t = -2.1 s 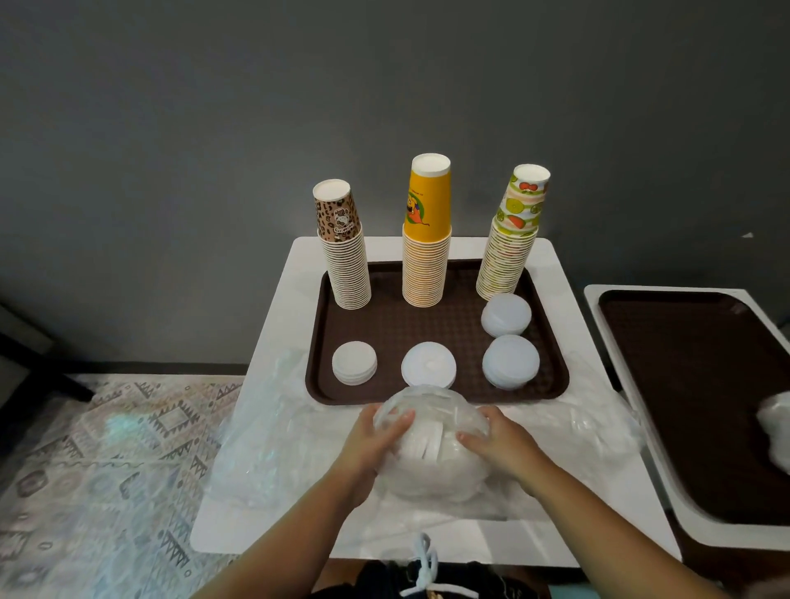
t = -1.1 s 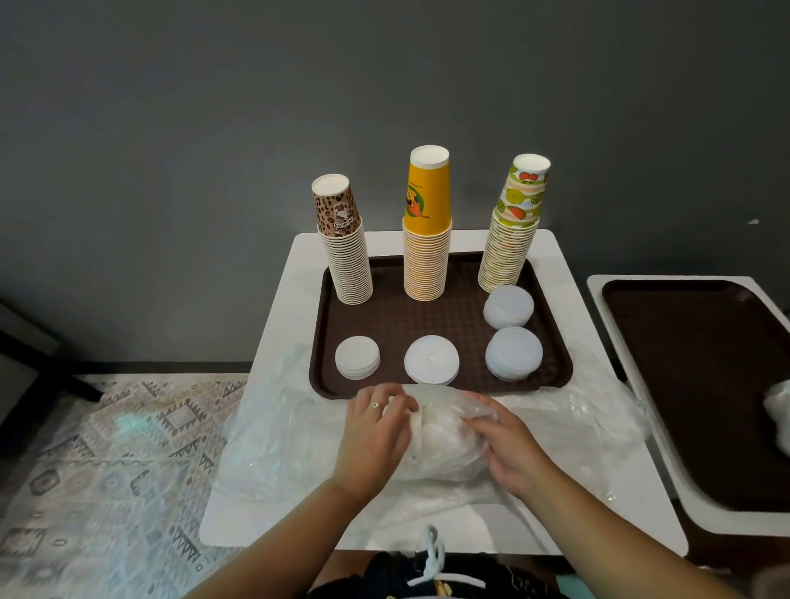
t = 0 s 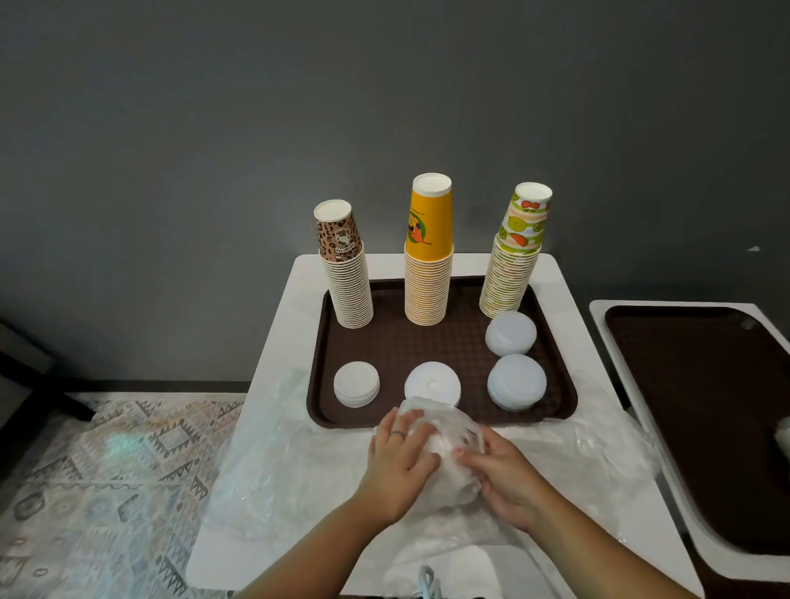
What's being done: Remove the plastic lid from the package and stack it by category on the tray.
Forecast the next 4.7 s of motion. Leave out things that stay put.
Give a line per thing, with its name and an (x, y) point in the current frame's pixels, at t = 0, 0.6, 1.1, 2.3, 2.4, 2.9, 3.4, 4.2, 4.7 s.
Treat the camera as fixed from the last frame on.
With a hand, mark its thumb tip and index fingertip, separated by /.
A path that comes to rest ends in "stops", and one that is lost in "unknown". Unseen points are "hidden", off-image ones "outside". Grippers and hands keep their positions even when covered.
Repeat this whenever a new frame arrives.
clear plastic bag: (447, 457) (440, 455) (429, 467) (427, 488) stops
small stack of white lids: (439, 455) (431, 455) (422, 451) (423, 381) (410, 384) (358, 363) (340, 335) (362, 336) (359, 340)
small stack of white lids: (448, 457) (440, 459) (436, 456) (430, 395) (421, 393) (376, 371) (376, 361) (383, 371) (363, 383)
left hand: (433, 453)/(432, 419) (451, 485)/(424, 424) (430, 474)/(420, 421) (447, 431)/(445, 341) (431, 415)/(427, 344) (381, 384)/(360, 335) (363, 349)/(346, 314) (378, 353)/(347, 322) (348, 350)/(339, 365)
right hand: (450, 451)/(443, 424) (464, 462)/(446, 446) (421, 468)/(418, 420) (421, 365)/(413, 358) (409, 362)/(400, 357) (383, 347)/(364, 349) (386, 343)/(382, 341) (397, 350)/(392, 349) (374, 360)/(372, 362)

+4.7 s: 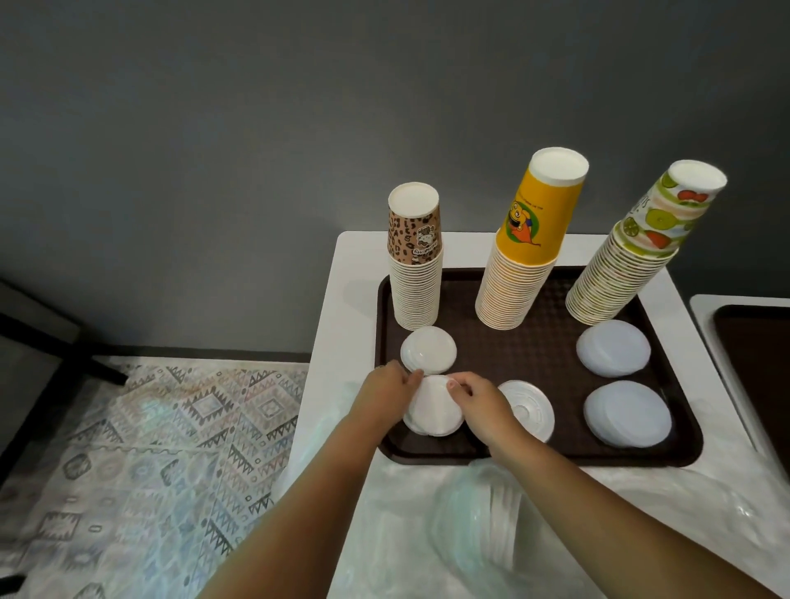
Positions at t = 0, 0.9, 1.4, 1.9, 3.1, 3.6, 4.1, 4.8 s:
clear plastic bag: (500, 534) (500, 534) (530, 531) (520, 531) stops
small stack of white lids: (496, 522) (496, 522) (513, 507) (522, 530) (487, 397) (468, 359) (434, 339) (426, 348)
small stack of white lids: (511, 526) (511, 526) (536, 515) (552, 552) (528, 429) (516, 392) (544, 367) (531, 380)
left hand: (417, 366)/(403, 380) (476, 445)/(460, 445) (483, 501)/(502, 485) (479, 516)/(486, 491) (530, 444)/(501, 358) (505, 396)/(475, 331) (458, 360)/(425, 308) (448, 371)/(410, 327)
right hand: (449, 381)/(442, 379) (481, 422)/(479, 424) (504, 524)/(514, 483) (539, 535)/(517, 487) (527, 379)/(472, 379) (511, 356)/(468, 355) (557, 347)/(509, 336) (526, 353)/(491, 350)

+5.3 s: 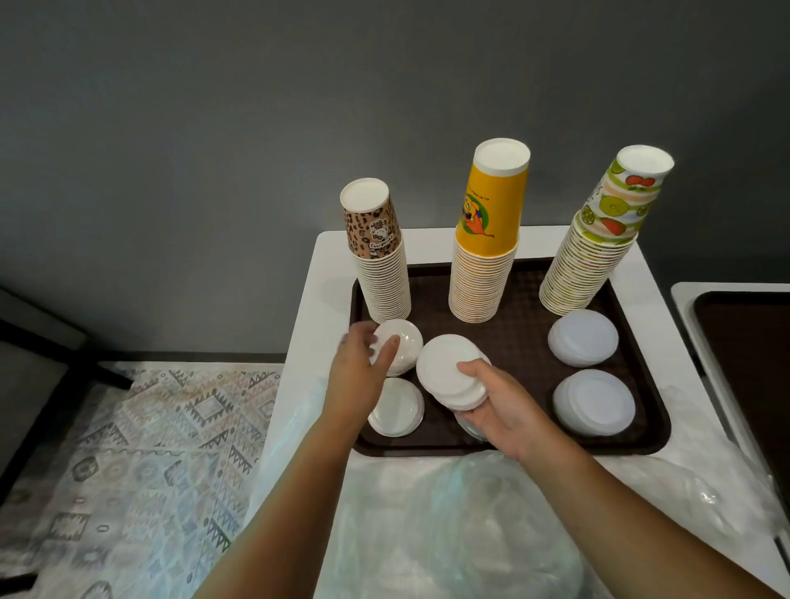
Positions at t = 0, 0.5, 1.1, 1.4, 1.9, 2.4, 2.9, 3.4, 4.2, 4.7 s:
clear plastic bag: (494, 525) (494, 525) (494, 525) (494, 525) (504, 517) (481, 431) (505, 434) (534, 441) (534, 511) (527, 500)
small stack of white lids: (453, 371) (396, 396) (394, 402) (391, 402) (384, 398) stops
left hand: (394, 335)/(374, 321) (379, 392)/(379, 371) (370, 397)/(371, 388) (369, 391)/(361, 377) (455, 423)/(449, 452) (490, 425)/(524, 425) (447, 420)/(463, 418) (597, 557)/(507, 348) (460, 537)/(484, 472) (445, 558)/(457, 477)
right hand: (452, 367)/(443, 356) (388, 393)/(400, 359) (405, 397)/(408, 369) (395, 400)/(403, 362) (491, 464)/(475, 456) (482, 451)/(491, 421) (613, 396)/(595, 405) (588, 407)/(570, 437) (641, 472)/(639, 466) (491, 521)/(482, 485)

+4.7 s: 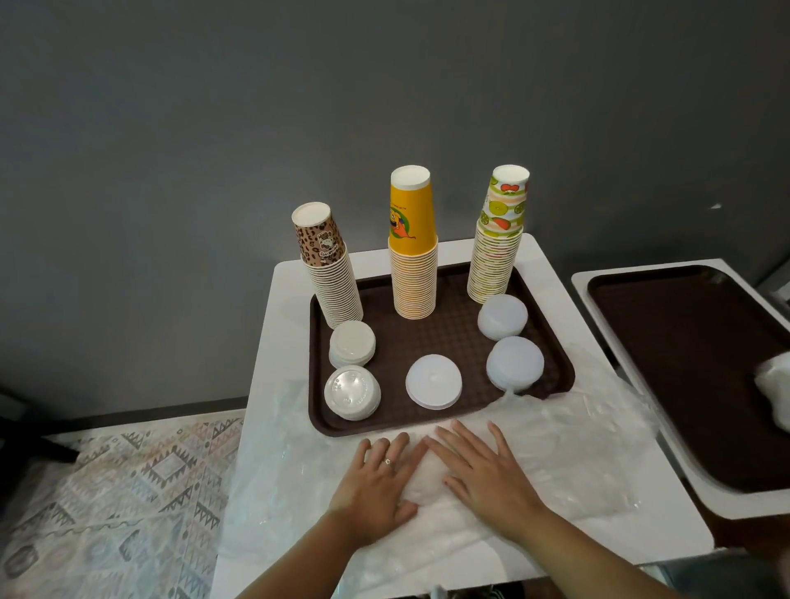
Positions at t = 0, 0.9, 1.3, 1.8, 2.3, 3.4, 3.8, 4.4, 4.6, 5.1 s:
clear plastic lid package: (775, 389) (775, 389) (775, 389) (775, 389) outside (764, 386) (750, 343) (613, 337) (559, 350) (460, 416)
long stack of translucent lids: hidden outside outside outside outside (740, 390) (723, 351) (592, 343) (542, 356) (455, 417)
left hand: (412, 512)/(417, 445) (422, 495)/(425, 445) (443, 443)/(431, 443) (624, 358)/(605, 352) (757, 353)/(739, 331) outside/(743, 359) (787, 329)/(752, 335) (671, 333)/(603, 297) (600, 340)/(555, 328) (449, 382)/(448, 378)
right hand: (446, 470)/(438, 447) (526, 449)/(535, 405) (527, 429)/(519, 408) (667, 378)/(651, 369) outside outside outside/(785, 323) (666, 314)/(671, 279) (613, 315)/(597, 293) (495, 383)/(498, 385)

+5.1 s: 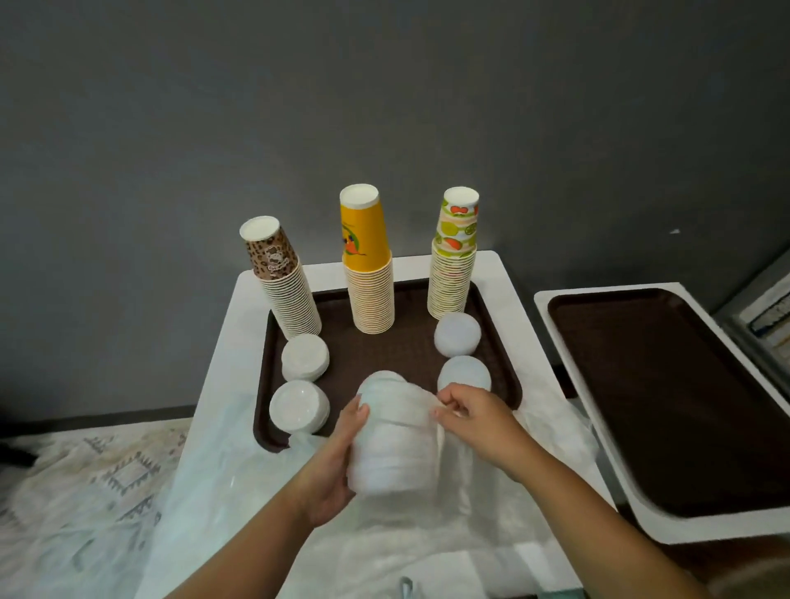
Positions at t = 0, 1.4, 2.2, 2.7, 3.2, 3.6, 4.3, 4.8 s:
clear plastic lid package: (395, 437) (379, 455) (366, 464) (370, 467) (372, 473) (366, 483) (373, 473) (374, 466)
long stack of translucent lids: (395, 437) (374, 485) (366, 499) (377, 503) (384, 507) (380, 511) (396, 522) (391, 526)
left hand: (377, 405)/(386, 399) (359, 445)/(347, 428) (357, 406)/(354, 423) (372, 442)/(357, 430) (317, 433)/(332, 435) (339, 464)/(328, 447) (341, 441)/(336, 430) (332, 438)/(328, 455)
right hand: (428, 406)/(431, 408) (379, 352)/(420, 358) (334, 438)/(335, 439) (364, 434)/(366, 414) (394, 455)/(374, 416) (361, 460)/(379, 432) (372, 435)/(403, 386) (397, 400)/(382, 398)

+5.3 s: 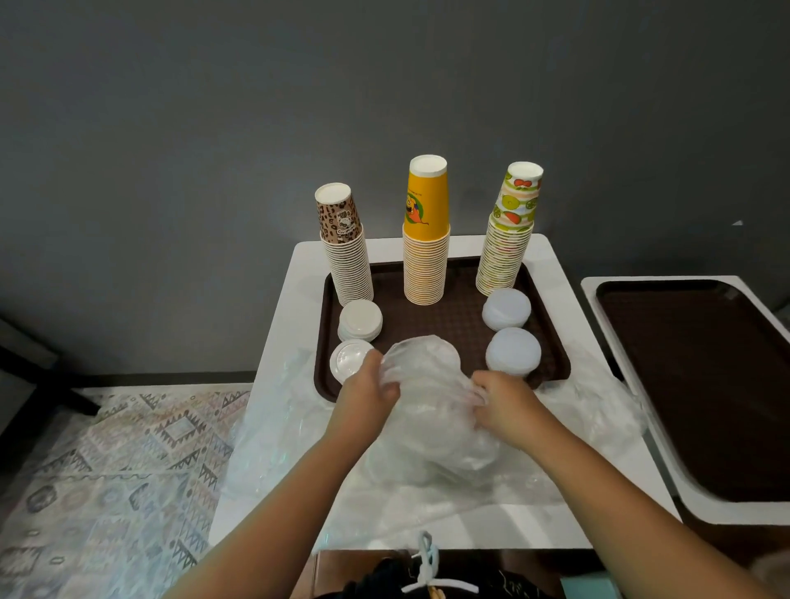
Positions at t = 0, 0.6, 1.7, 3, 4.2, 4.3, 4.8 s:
clear plastic lid package: (431, 414) (444, 426) (438, 426) (424, 436) (425, 455) (425, 455) (411, 446)
long stack of translucent lids: (438, 447) (443, 435) (437, 431) (426, 409) (435, 428) (437, 428) (449, 429)
left hand: (392, 379)/(387, 366) (436, 457)/(397, 390) (422, 455)/(393, 386) (432, 419)/(405, 377) (412, 427)/(397, 384) (419, 431)/(400, 384) (403, 427)/(386, 381)
right hand: (475, 408)/(480, 405) (459, 418)/(479, 397) (494, 428)/(473, 416) (422, 430)/(419, 381) (427, 458)/(424, 381) (426, 458)/(425, 381) (444, 461)/(440, 410)

